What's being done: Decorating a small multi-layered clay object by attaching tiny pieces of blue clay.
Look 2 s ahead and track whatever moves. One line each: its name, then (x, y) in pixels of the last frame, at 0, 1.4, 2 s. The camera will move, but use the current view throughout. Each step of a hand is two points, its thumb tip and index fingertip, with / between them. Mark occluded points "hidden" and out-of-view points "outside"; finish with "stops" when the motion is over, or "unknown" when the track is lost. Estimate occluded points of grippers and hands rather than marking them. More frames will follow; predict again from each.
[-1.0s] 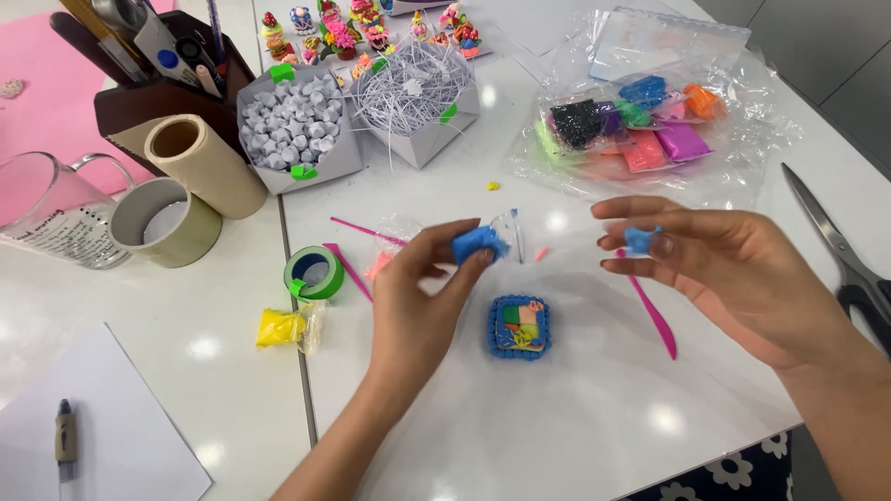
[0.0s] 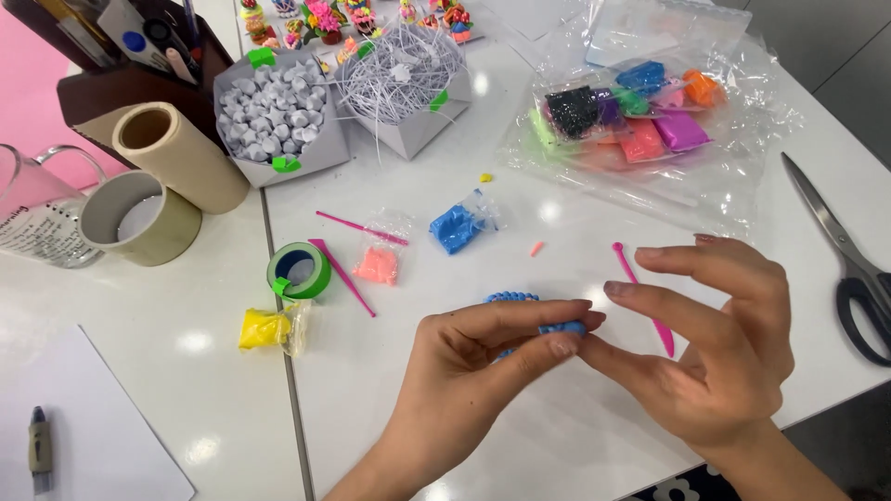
left hand: (571, 343)/(587, 308) (543, 319)/(547, 259) (550, 336)/(545, 273)
right hand: (565, 317)/(624, 292) (568, 334)/(569, 290) (577, 325)/(572, 317)

